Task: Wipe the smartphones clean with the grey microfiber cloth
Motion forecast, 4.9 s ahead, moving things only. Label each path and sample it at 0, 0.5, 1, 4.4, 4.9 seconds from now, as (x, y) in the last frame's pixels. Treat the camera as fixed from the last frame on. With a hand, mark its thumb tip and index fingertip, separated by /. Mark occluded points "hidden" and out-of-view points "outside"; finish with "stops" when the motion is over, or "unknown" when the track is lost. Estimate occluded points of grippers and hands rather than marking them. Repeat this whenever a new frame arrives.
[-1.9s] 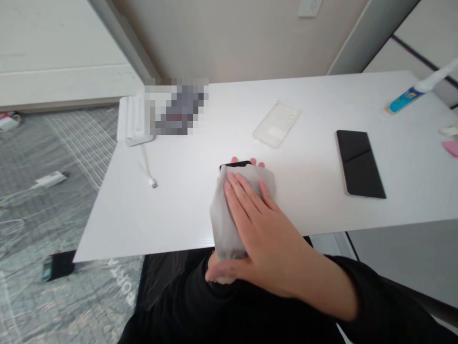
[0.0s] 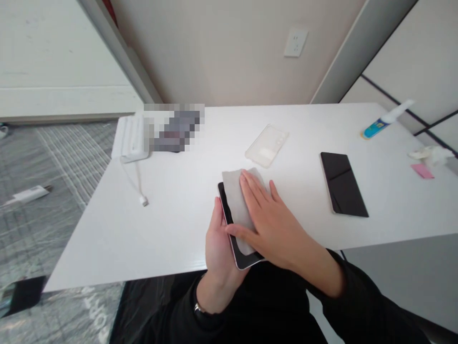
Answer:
grey microfiber cloth: (241, 202) (229, 205) (230, 220) (236, 228) (245, 230)
lilac smartphone: (238, 226) (238, 222) (231, 222) (238, 217) (242, 216)
left hand: (222, 199)/(242, 186) (216, 210)/(224, 186) (207, 230)/(208, 198) (217, 213)/(225, 189) (222, 199)/(238, 180)
right hand: (222, 231)/(241, 180) (210, 223)/(219, 180) (201, 265)/(209, 207) (199, 296)/(223, 209) (218, 285)/(236, 209)

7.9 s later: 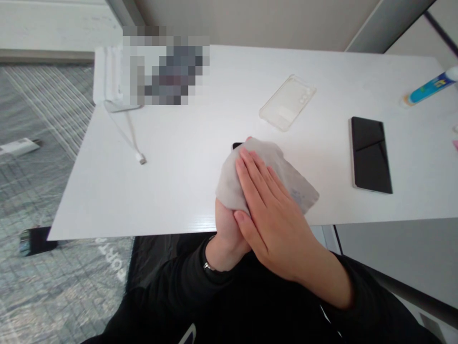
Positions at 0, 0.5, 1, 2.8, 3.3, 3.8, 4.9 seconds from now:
grey microfiber cloth: (262, 179) (276, 176) (272, 178) (273, 172) (275, 170) (270, 171) hidden
right hand: (235, 214)/(236, 165) (223, 171)/(226, 133) (229, 188)/(227, 146) (236, 188)/(238, 146) (236, 188)/(246, 145) (241, 184)/(239, 145) (291, 188)/(318, 94)

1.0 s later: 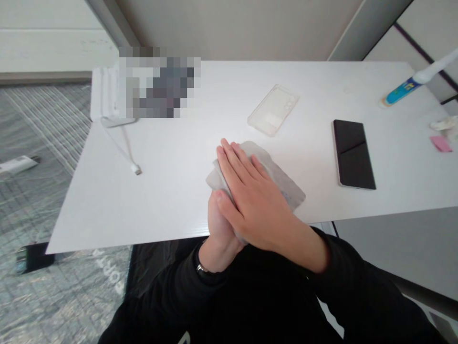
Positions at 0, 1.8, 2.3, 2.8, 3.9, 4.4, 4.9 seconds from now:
grey microfiber cloth: (258, 182) (258, 175) (260, 174) (255, 174) (288, 208) (217, 213) (289, 161)
lilac smartphone: hidden hidden hidden (246, 193) hidden hidden (155, 184)
right hand: (220, 193)/(217, 153) (227, 192)/(227, 153) (226, 192)/(235, 152) (232, 188)/(228, 152) (266, 189)/(281, 109) (222, 264)/(182, 247) (272, 156)/(277, 134)

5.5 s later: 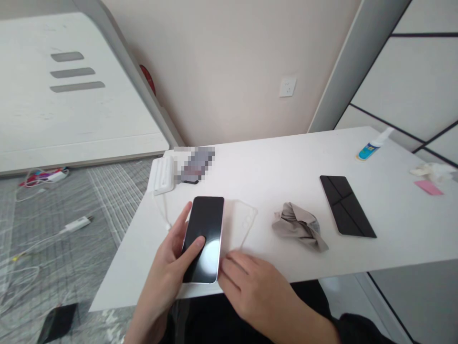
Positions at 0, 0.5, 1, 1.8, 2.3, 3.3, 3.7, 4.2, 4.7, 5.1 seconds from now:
grey microfiber cloth: (298, 226) (298, 226) (298, 226) (298, 226) (298, 226) (297, 225) (337, 197) (286, 242) (274, 224) (295, 236)
lilac smartphone: (204, 239) (223, 254) (236, 249) (238, 250) (232, 242) (227, 223) (233, 210) stops
clear phone case: (237, 229) (235, 259) (238, 252) (239, 252) (232, 238) (226, 225) (232, 212) stops
black smartphone: (347, 205) (347, 205) (347, 205) (347, 205) (347, 205) (347, 205) (342, 203) (273, 246) (272, 242) (268, 252)
left hand: (209, 231)/(192, 203) (217, 246)/(223, 218) (236, 269)/(237, 226) (234, 271)/(236, 226) (217, 250)/(216, 249) (214, 241)/(200, 217) (223, 227)/(206, 207) (274, 289)/(266, 244) (266, 281)/(267, 242) (253, 281)/(254, 241)
right hand: (225, 280)/(217, 272) (248, 257)/(246, 217) (242, 263)/(242, 211) (242, 273)/(240, 223) (260, 234)/(254, 216) (294, 215)/(287, 218) (332, 196)/(334, 180) (282, 235)/(276, 224) (272, 251)/(263, 227) (307, 228)/(295, 216)

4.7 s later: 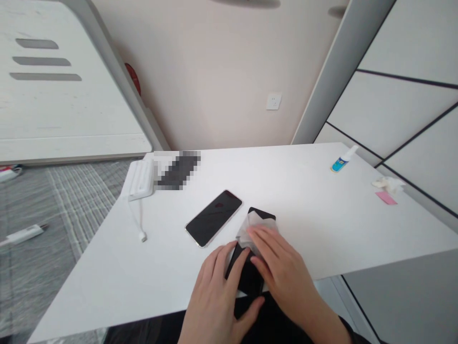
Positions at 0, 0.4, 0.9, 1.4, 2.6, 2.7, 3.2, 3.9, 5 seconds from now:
grey microfiber cloth: (254, 232) (274, 244) (259, 259) (266, 258) (240, 260) (253, 236) (241, 249) (243, 246) (248, 234)
black smartphone: (252, 250) (248, 261) (250, 254) (251, 255) (258, 250) (255, 256) (260, 250) stops
left hand: (244, 292)/(247, 251) (231, 293)/(234, 250) (229, 295)/(249, 264) (230, 297)/(248, 283) (232, 294)/(239, 243) (235, 293)/(240, 244) (237, 291)/(241, 242) (239, 290)/(244, 243) (246, 289)/(244, 243)
right hand: (252, 260)/(244, 235) (286, 235)/(275, 224) (268, 239)/(263, 235) (286, 221)/(286, 224) (243, 260)/(239, 228) (249, 248)/(252, 217) (244, 257)/(244, 225) (241, 259)/(244, 225) (239, 256)/(248, 218)

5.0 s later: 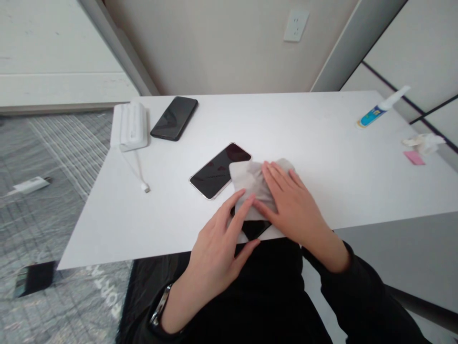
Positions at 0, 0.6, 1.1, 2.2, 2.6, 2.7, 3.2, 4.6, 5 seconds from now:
grey microfiber cloth: (258, 188) (248, 201) (249, 200) (252, 198) (245, 201) (243, 202) (259, 184) (259, 196) (259, 191)
left hand: (252, 237)/(253, 197) (249, 235)/(253, 196) (251, 234)/(255, 196) (256, 234)/(247, 191) (253, 233)/(246, 190) (253, 233)/(246, 190) (259, 236)/(247, 190) (257, 237)/(250, 193) (259, 237)/(250, 194)
right hand: (246, 209)/(256, 173) (247, 216)/(249, 182) (251, 213)/(247, 184) (255, 203)/(250, 176) (252, 206)/(248, 179) (247, 211)/(242, 184) (254, 192)/(259, 165) (255, 208)/(256, 176) (253, 199)/(260, 168)

